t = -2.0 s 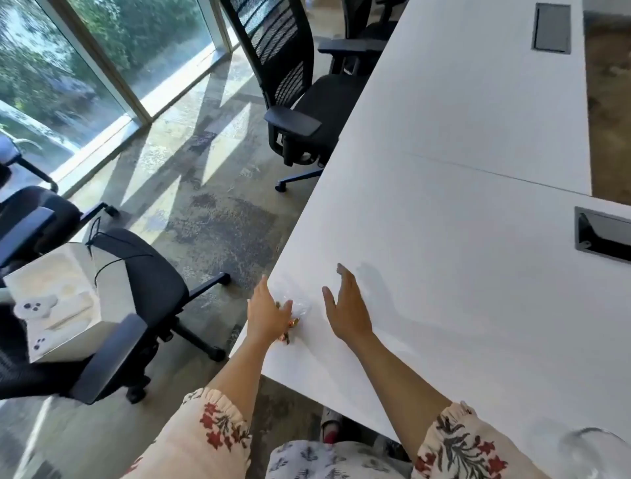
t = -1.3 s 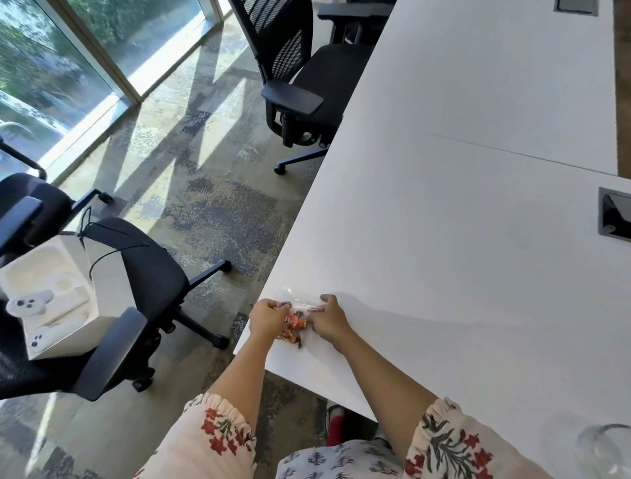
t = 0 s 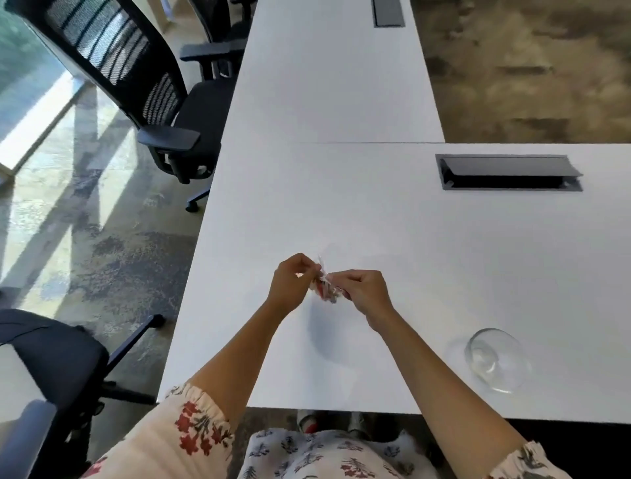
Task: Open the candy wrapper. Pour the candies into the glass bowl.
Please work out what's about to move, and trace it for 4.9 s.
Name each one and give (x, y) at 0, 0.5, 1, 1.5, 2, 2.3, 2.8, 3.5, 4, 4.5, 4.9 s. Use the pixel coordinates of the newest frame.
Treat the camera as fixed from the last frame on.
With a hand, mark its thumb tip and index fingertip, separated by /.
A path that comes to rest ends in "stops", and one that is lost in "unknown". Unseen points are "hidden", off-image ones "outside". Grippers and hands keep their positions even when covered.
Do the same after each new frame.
clear plastic candy bag: (326, 283) (345, 281) (356, 286) (358, 293) (357, 298) (358, 292) (356, 292) (360, 301) (369, 292) (370, 295) (382, 294)
bunch of orange and gold wrapped candies: (326, 290) (354, 296) (364, 305) (367, 316) (364, 320) (363, 319) (362, 315) (365, 321) (376, 308) (378, 309) (400, 303)
left hand: (316, 269)/(313, 277) (348, 267)/(349, 283) (351, 276)/(357, 283) (357, 283)/(359, 288) (355, 277)/(360, 288) (360, 277)/(360, 289) (356, 279)/(357, 287) (354, 291)/(356, 291) (349, 293)/(347, 295) (352, 296)/(349, 297) (360, 278)/(366, 287)
right hand: (331, 280)/(330, 282) (345, 276)/(348, 278) (353, 279)/(359, 284) (350, 291)/(359, 292) (361, 287)/(361, 287) (361, 286)/(356, 293) (363, 282)/(356, 291) (367, 284)/(365, 294) (399, 271)/(396, 277) (394, 290)/(387, 281) (401, 288)/(395, 284)

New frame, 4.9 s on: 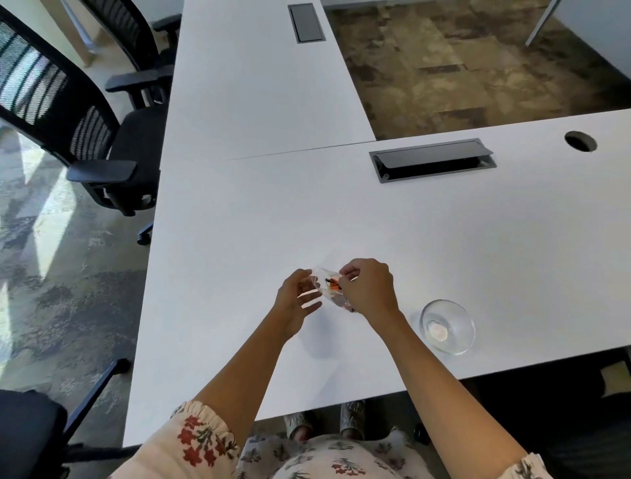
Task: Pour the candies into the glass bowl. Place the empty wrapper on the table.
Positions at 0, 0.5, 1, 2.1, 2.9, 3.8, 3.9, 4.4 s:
clear plastic candy bag: (332, 286) (378, 288) (431, 311) (458, 306) (441, 299) (424, 279) stops
bunch of orange and gold wrapped candies: (335, 289) (371, 296) (415, 315) (459, 312) (440, 332) stops
left hand: (310, 276)/(318, 284) (360, 274)/(377, 287) (414, 293)/(420, 302) (454, 299)/(453, 301) (426, 288)/(428, 292) (416, 301)/(414, 286) (416, 305)/(412, 287) (419, 301)/(400, 276)
right hand: (347, 278)/(341, 275) (401, 288)/(391, 279) (457, 304)/(444, 299) (473, 301)/(460, 299) (464, 293)/(446, 301) (429, 291)/(427, 282) (428, 290)/(425, 283) (440, 278)/(432, 274)

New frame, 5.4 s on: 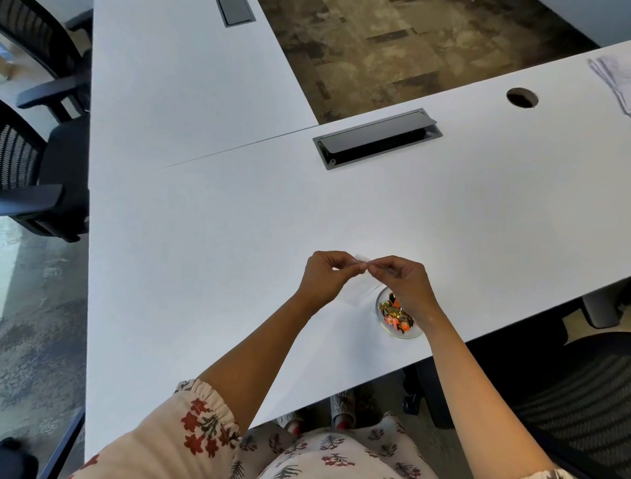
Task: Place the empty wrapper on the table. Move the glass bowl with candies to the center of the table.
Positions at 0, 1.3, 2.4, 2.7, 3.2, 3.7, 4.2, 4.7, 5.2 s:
clear plastic candy bag: (361, 281) (338, 287) (167, 362) (145, 394) (137, 393) stops
bunch of orange and gold wrapped candies: (397, 316) (397, 316) (397, 316) (397, 316) (397, 316) (397, 316) (397, 316) (400, 313) (387, 308)
left hand: (362, 267)/(361, 270) (326, 260)/(334, 268) (145, 354)/(151, 360) (118, 375)/(127, 383) (105, 373)/(104, 377) (211, 292)/(213, 289) (340, 279)/(351, 281) (369, 283)/(395, 293) (349, 277)/(378, 282)
right hand: (370, 269)/(368, 267) (360, 276)/(355, 270) (293, 299)/(288, 293) (298, 305)/(290, 300) (304, 311)/(296, 306) (345, 295)/(338, 290) (446, 297)/(423, 292) (429, 304)/(412, 297) (415, 296)/(397, 287)

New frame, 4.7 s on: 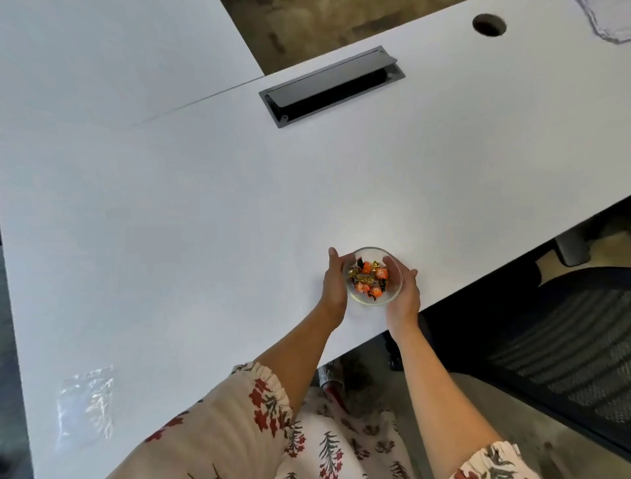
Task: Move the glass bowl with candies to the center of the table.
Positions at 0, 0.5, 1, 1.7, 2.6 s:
bunch of orange and gold wrapped candies: (370, 278) (355, 276) (255, 236) (139, 190) (174, 194)
small clear glass bowl: (373, 276) (360, 274) (258, 232) (140, 187) (174, 191)
left hand: (333, 250)/(363, 258) (310, 247)/(342, 248) (196, 216)/(237, 206) (77, 186)/(121, 173) (122, 191)/(157, 183)
right hand: (400, 265)/(382, 260) (384, 258)/(364, 251) (287, 214)/(265, 211) (168, 163)/(141, 166) (196, 170)/(179, 173)

